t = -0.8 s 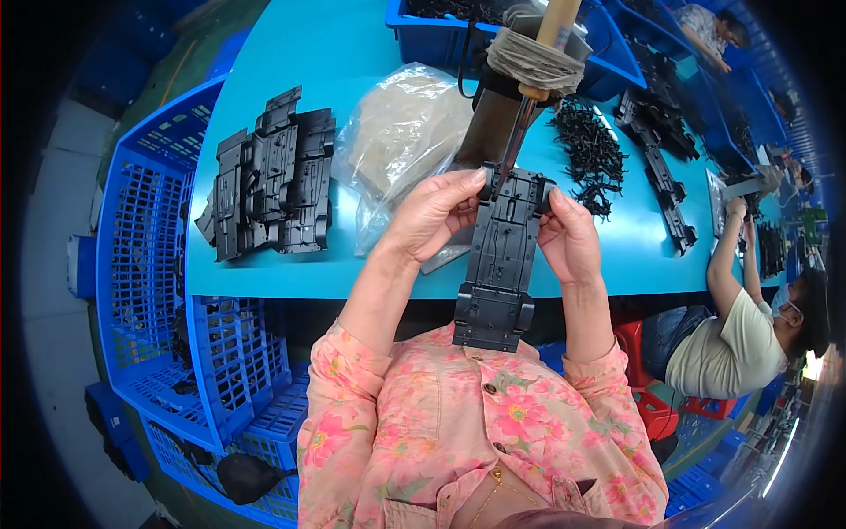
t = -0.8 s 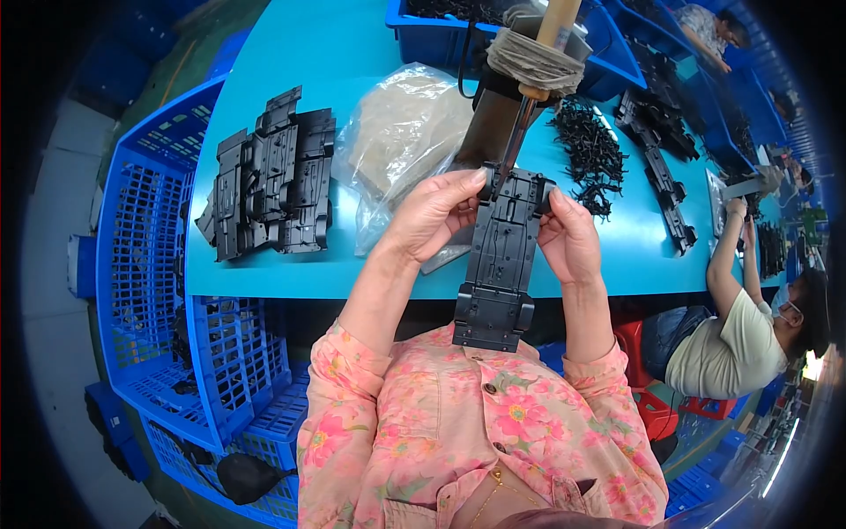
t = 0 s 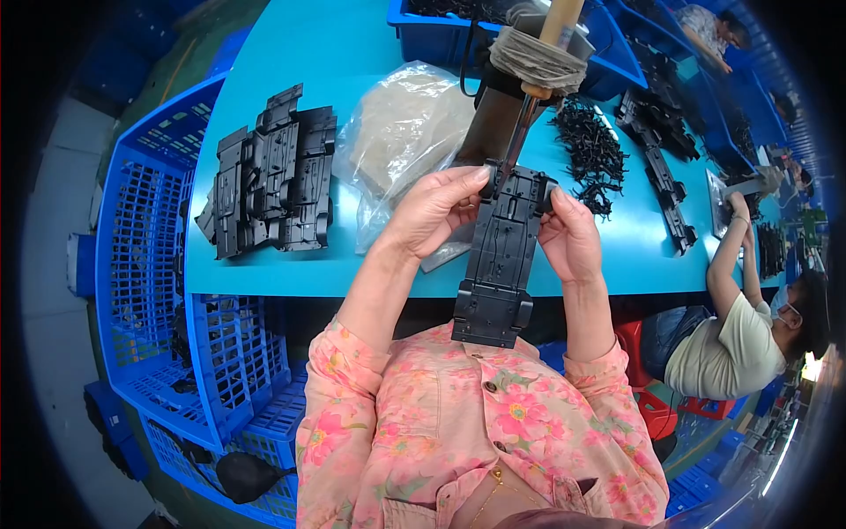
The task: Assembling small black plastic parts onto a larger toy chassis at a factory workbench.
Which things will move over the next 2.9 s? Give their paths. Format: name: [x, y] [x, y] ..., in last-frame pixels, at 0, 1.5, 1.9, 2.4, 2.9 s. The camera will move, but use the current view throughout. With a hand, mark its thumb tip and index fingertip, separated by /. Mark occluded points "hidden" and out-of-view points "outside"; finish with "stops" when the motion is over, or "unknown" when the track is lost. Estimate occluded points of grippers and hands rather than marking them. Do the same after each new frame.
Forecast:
black plastic toy car chassis: [502, 253] [460, 251] [461, 249] stops
left hand: [483, 172]/[496, 176] [437, 164]/[454, 170] [438, 164]/[452, 167] [430, 164]/[447, 169] [429, 167]/[447, 168]
right hand: [561, 191]/[538, 192] [522, 189]/[503, 189] [520, 188]/[504, 192] [520, 187]/[499, 184] [519, 185]/[499, 180]

